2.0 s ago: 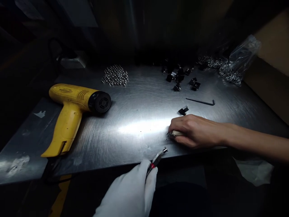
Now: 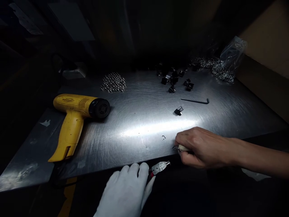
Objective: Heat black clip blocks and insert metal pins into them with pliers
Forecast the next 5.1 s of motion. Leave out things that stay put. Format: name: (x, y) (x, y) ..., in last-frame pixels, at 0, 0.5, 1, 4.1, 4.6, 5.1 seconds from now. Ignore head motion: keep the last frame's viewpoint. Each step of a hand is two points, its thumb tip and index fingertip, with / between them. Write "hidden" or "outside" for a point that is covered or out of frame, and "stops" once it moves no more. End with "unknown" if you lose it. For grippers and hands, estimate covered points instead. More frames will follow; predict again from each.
red and black pliers: (153, 172) (134, 168) (117, 170) hidden hidden (155, 164)
beige-handled cutters: (182, 149) (174, 147) (163, 204) (179, 154) (177, 145) (183, 139)
small metal pin: (168, 163) (147, 156) (126, 151) hidden hidden (156, 144)
left hand: (147, 176)/(145, 173) (136, 176)/(137, 167) (119, 174)/(123, 168) unknown
right hand: (186, 153)/(189, 153) (178, 151)/(173, 148) (161, 201)/(168, 194) (170, 152)/(178, 165) (174, 146)/(170, 152) (183, 142)/(181, 148)

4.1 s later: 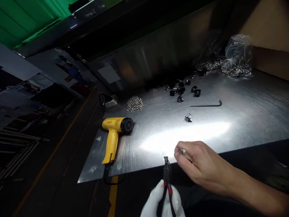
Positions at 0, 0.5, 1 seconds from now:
beige-handled cutters: (187, 156) (185, 148) (193, 143)
right hand: (179, 154)/(186, 164) (182, 149)/(178, 154) (192, 146)/(193, 151)

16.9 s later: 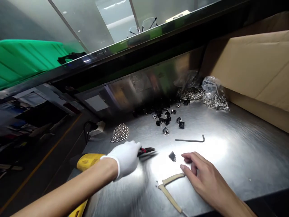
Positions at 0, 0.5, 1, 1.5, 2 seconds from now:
red and black pliers: (144, 151) (150, 168) (147, 187) (150, 193) (143, 186)
black clip block: (173, 157) (171, 156) (169, 170) (172, 172) (170, 180)
left hand: (134, 156)/(138, 154) (137, 179)/(143, 173) (128, 195)/(135, 189) (129, 205)/(136, 194) (123, 202)/(130, 192)
right hand: (183, 164)/(182, 159) (171, 163)/(166, 154) (171, 181)/(165, 171) (171, 184)/(166, 171) (171, 191)/(164, 179)

